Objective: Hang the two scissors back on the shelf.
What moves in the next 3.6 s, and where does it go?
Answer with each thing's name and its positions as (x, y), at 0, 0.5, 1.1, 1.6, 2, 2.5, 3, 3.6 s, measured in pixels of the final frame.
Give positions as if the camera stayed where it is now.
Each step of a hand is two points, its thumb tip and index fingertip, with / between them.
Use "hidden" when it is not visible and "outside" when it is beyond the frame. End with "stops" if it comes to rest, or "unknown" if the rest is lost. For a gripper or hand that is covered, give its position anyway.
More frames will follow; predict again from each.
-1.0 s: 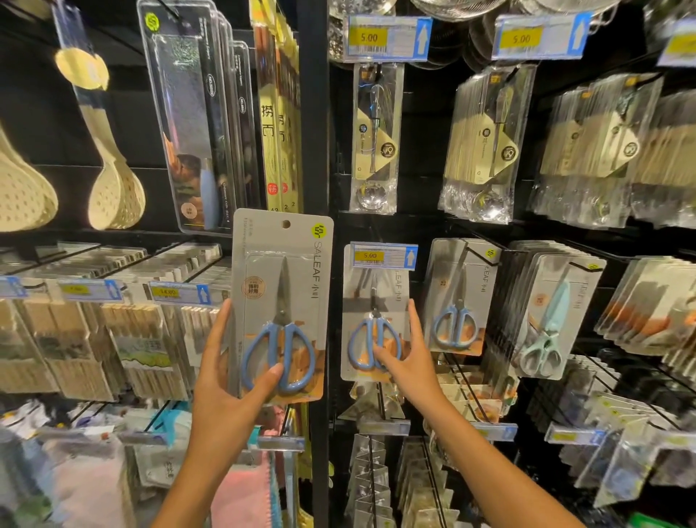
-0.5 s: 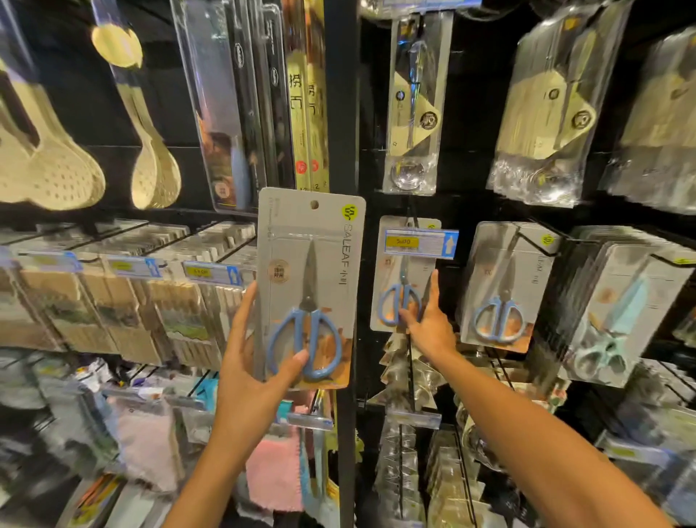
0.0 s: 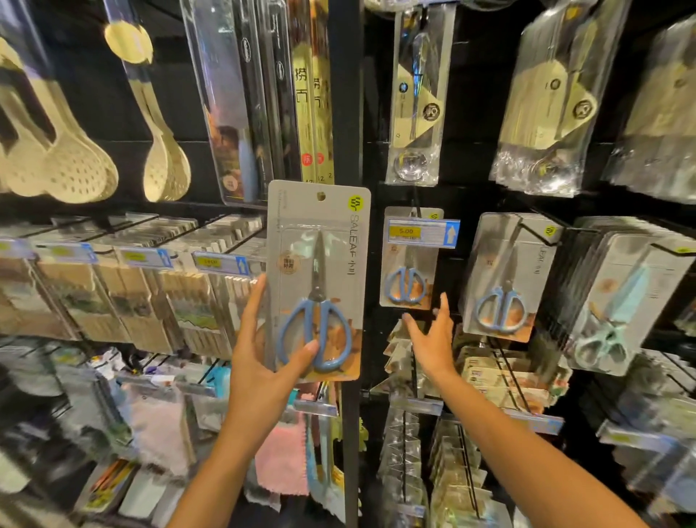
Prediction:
packaged blue-handled scissors: (318, 281) (338, 312) (424, 323) (423, 342) (416, 318) (409, 306) (410, 295) (409, 269)
left hand: (317, 343)/(266, 276) (336, 372)/(284, 300) (350, 323)/(329, 272) (366, 269)/(349, 217) stops
right hand: (403, 314)/(442, 294) (349, 369)/(396, 293) (434, 376)/(483, 318) (432, 371)/(466, 324) (427, 347)/(464, 304) (423, 335)/(455, 288) (421, 318)/(452, 278) (419, 296)/(446, 261)

